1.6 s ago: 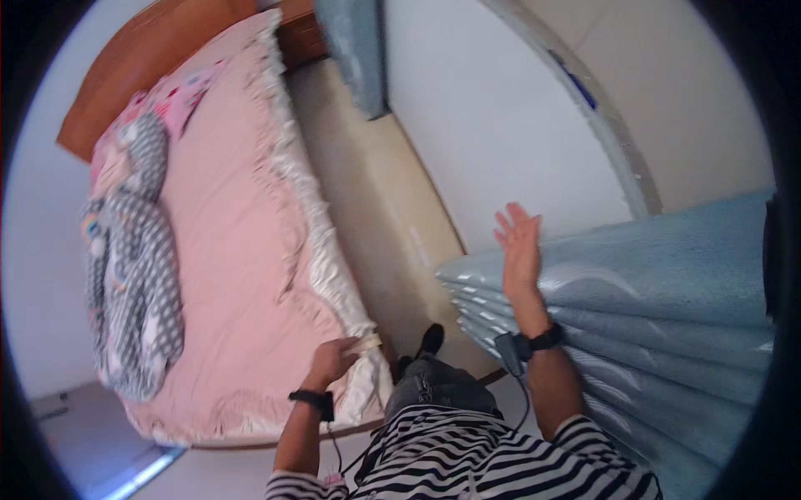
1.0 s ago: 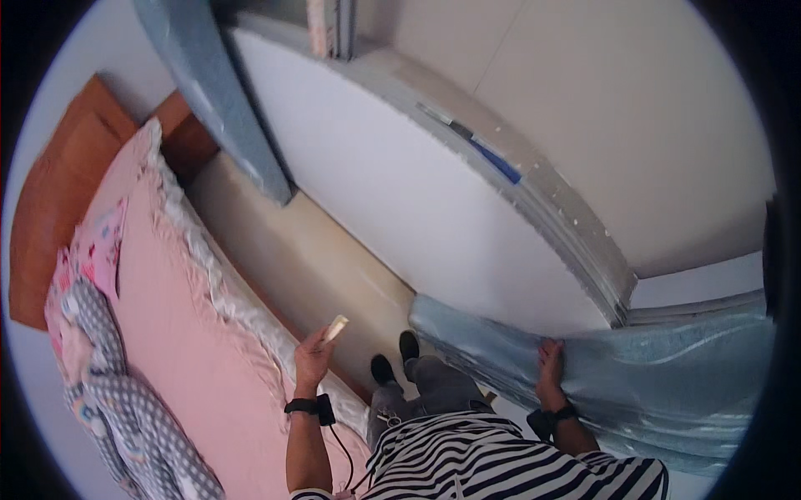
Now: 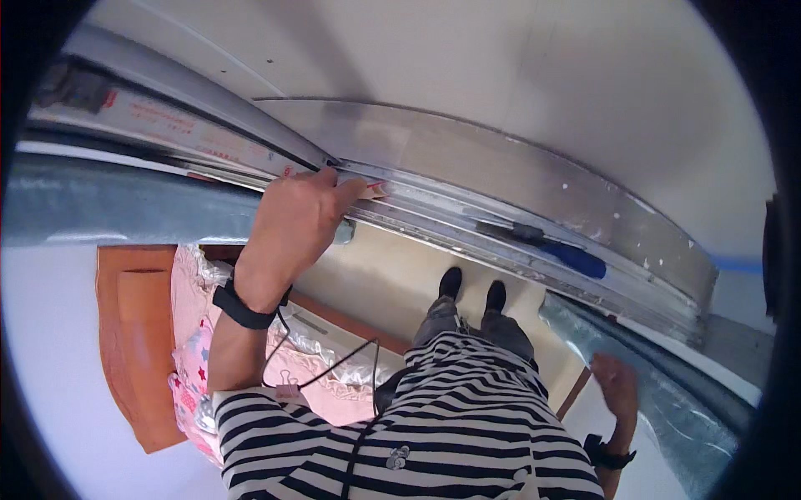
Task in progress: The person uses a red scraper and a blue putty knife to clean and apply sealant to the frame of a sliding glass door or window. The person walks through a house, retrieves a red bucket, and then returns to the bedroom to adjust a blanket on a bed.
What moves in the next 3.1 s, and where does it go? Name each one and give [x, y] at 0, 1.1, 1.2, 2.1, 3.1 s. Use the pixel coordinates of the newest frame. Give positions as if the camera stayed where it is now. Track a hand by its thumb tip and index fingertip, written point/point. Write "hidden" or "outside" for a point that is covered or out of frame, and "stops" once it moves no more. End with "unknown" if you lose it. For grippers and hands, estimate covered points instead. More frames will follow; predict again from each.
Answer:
small brush with red scraper: [370, 191] [416, 201] [416, 202] [431, 203] [601, 272]
blue-handled putty knife: [554, 252] [534, 246] [534, 247] [613, 233] [619, 235]
thin dark screwdriver: [523, 231] [526, 232] [528, 232] [610, 215] hidden
blue-gray curtain: [670, 400] [670, 400] [670, 400] [670, 400] [668, 418]
left hand: [340, 200]/[357, 185] [400, 210]/[418, 188] [397, 211]/[415, 188] [410, 212]/[432, 191] [590, 278]/[598, 262]
right hand: [596, 366]/[599, 359] [556, 273]/[566, 244] [555, 271]/[567, 249] [632, 244]/[634, 230] [702, 371]/[705, 360]

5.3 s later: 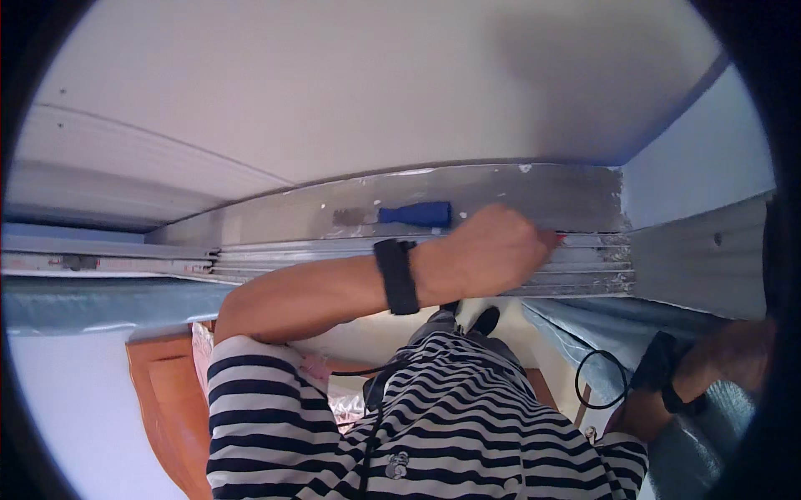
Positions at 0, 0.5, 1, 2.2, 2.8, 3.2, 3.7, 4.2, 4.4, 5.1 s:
small brush with red scraper: [554, 236] [579, 229] hidden [609, 237] [611, 238] [604, 239] [621, 236] [617, 237] [616, 235] [485, 297]
blue-gray curtain: hidden [704, 406] [688, 400] hidden hidden hidden hidden hidden hidden [635, 448]
left hand: [525, 253]/[535, 236] [557, 235]/[560, 223] [598, 257]/[595, 247] [584, 245]/[582, 237] [585, 245]/[589, 236] [583, 234]/[582, 228] [599, 244]/[598, 237] [597, 240]/[595, 231] [593, 244]/[590, 234] [481, 315]/[479, 304]

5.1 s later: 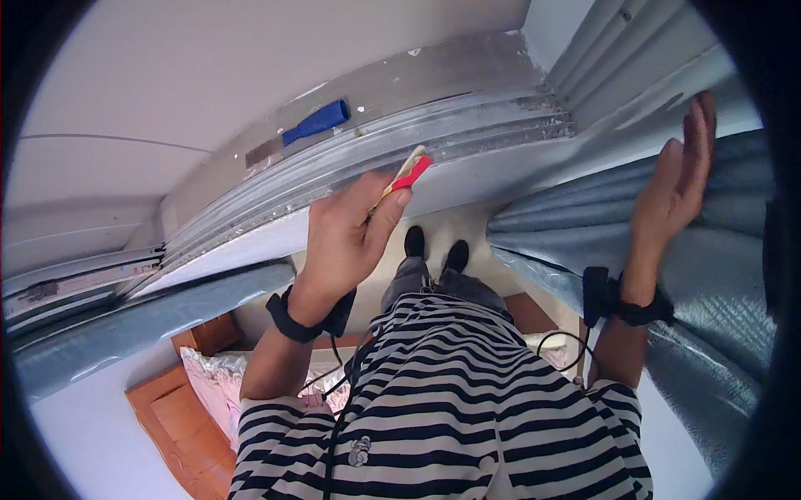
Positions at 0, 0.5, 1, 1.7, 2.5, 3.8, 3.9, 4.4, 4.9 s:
small brush with red scraper: [405, 176] [385, 230] [339, 271] [435, 317] hidden [524, 91] [534, 91] [550, 89] hidden
blue-gray curtain: [676, 275] [670, 305] [634, 322] [683, 380] [647, 361] [719, 230] [720, 233] [729, 221] [724, 205]
small clump of debris: hidden hidden hidden hidden hidden [624, 205] [625, 206] [612, 202] [579, 205]
left hand: [408, 197]/[403, 188] [381, 249]/[379, 240] [338, 285]/[334, 277] [424, 329]/[423, 320] [437, 273]/[444, 254] [506, 95]/[491, 91] [515, 93]/[502, 89] [538, 100]/[529, 94] [530, 144]/[531, 133]
right hand: [675, 137]/[693, 106] [613, 191]/[611, 163] [562, 254]/[567, 234] [624, 285]/[580, 250] [506, 208]/[459, 193] [662, 182]/[639, 153] [661, 182]/[638, 152] [651, 176]/[625, 142] [608, 162]/[571, 138]

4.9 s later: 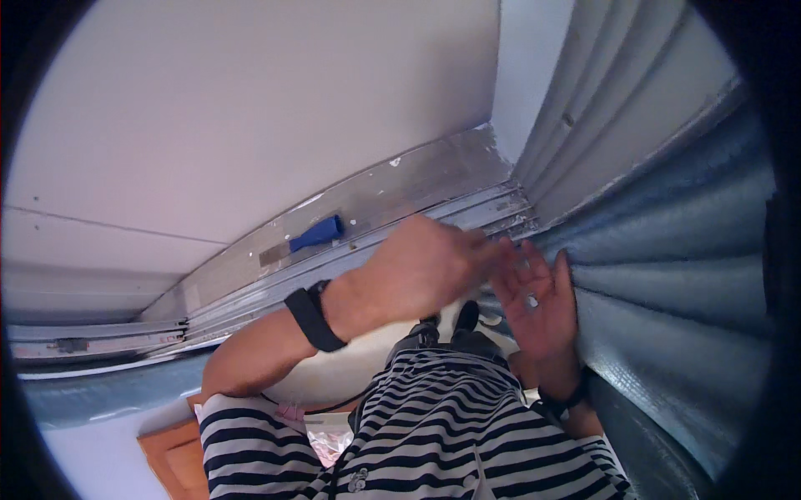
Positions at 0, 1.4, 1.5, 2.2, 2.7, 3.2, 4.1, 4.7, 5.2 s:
small brush with red scraper: hidden [498, 187] [499, 187] [491, 235] [465, 353] [434, 447] [577, 300] [563, 262] [622, 338]
blue-gray curtain: [663, 300] [664, 289] [664, 294] [664, 312] [654, 361] [616, 418] [571, 234] [271, 410] [201, 434]
small clump of debris: [532, 301] [541, 287] [541, 288] [525, 301] [491, 327] [439, 383] [593, 398] [635, 416] [638, 446]
left hand: [481, 271]/[483, 260] [482, 200]/[479, 197] [483, 201]/[480, 198] [467, 247]/[473, 236] [445, 337]/[453, 325] [411, 453]/[419, 446] [574, 306]/[572, 298] [566, 264]/[555, 256] [625, 336]/[621, 328]
right hand: [564, 257]/[527, 245] [573, 250]/[544, 244] [573, 251]/[543, 246] [556, 260]/[517, 248] [519, 283]/[481, 280] [443, 349]/[418, 355] [612, 384]/[605, 377] [643, 419]/[647, 407] [640, 452]/[647, 444]

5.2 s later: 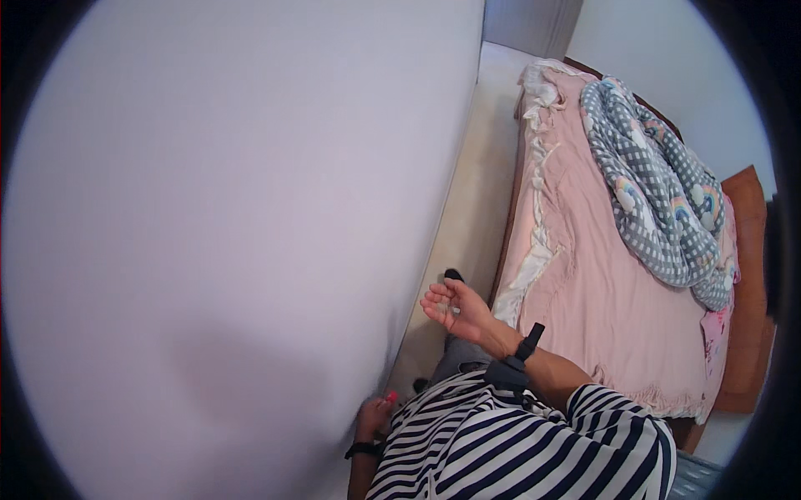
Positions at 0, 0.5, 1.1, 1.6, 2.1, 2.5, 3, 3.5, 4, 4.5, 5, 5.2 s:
small brush with red scraper: [390, 397] [455, 257] [481, 156] [484, 92] [499, 68] [502, 48] [499, 25] [499, 26] [502, 26] [485, 26] [457, 15] [440, 13]
small clump of debris: [451, 309] [509, 168] [528, 82] [545, 55] [536, 29] [529, 13] outside outside outside outside outside outside
left hand: [389, 403]/[387, 408] [453, 255]/[448, 266] [482, 154]/[474, 160] [485, 88]/[478, 94] [498, 66]/[492, 70] [502, 46]/[499, 51] [499, 23]/[497, 28] [499, 25]/[501, 28] [502, 24]/[505, 28] [485, 24]/[490, 28] [458, 15]/[462, 17] [444, 11]/[447, 14]
right hand: [448, 282]/[433, 289] [509, 152]/[500, 152] [530, 73]/[521, 71] [550, 53]/[543, 48] [538, 27]/[532, 24] [530, 11]/[526, 9] outside outside outside outside outside outside

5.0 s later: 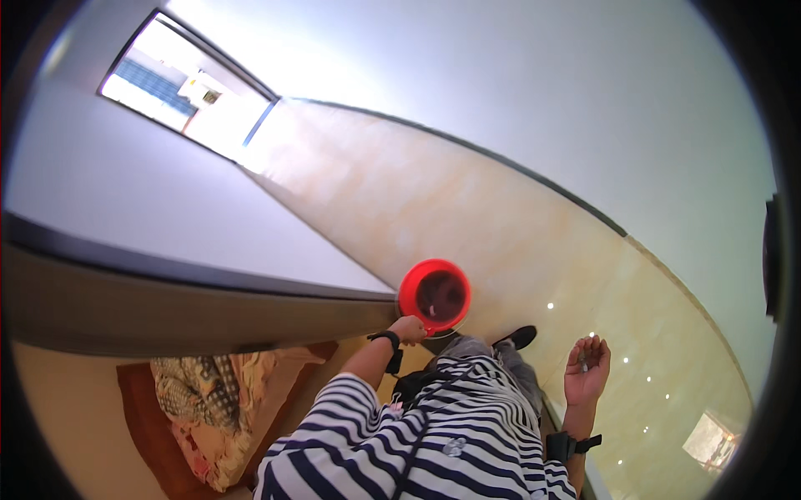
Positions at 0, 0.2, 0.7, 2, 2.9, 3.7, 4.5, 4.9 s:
small brush with red scraper: [428, 331] [462, 302] [538, 228] [735, 306] [753, 360] hidden hidden hidden
small clump of debris: [584, 364] [614, 326] [676, 328] hidden hidden hidden hidden hidden
left hand: [425, 333]/[419, 339] [452, 308]/[444, 312] [538, 225]/[530, 227] [736, 309]/[734, 302] [752, 366]/[751, 358] unknown
right hand: [604, 341]/[596, 340] [630, 309]/[619, 306] [685, 327]/[683, 313] unknown

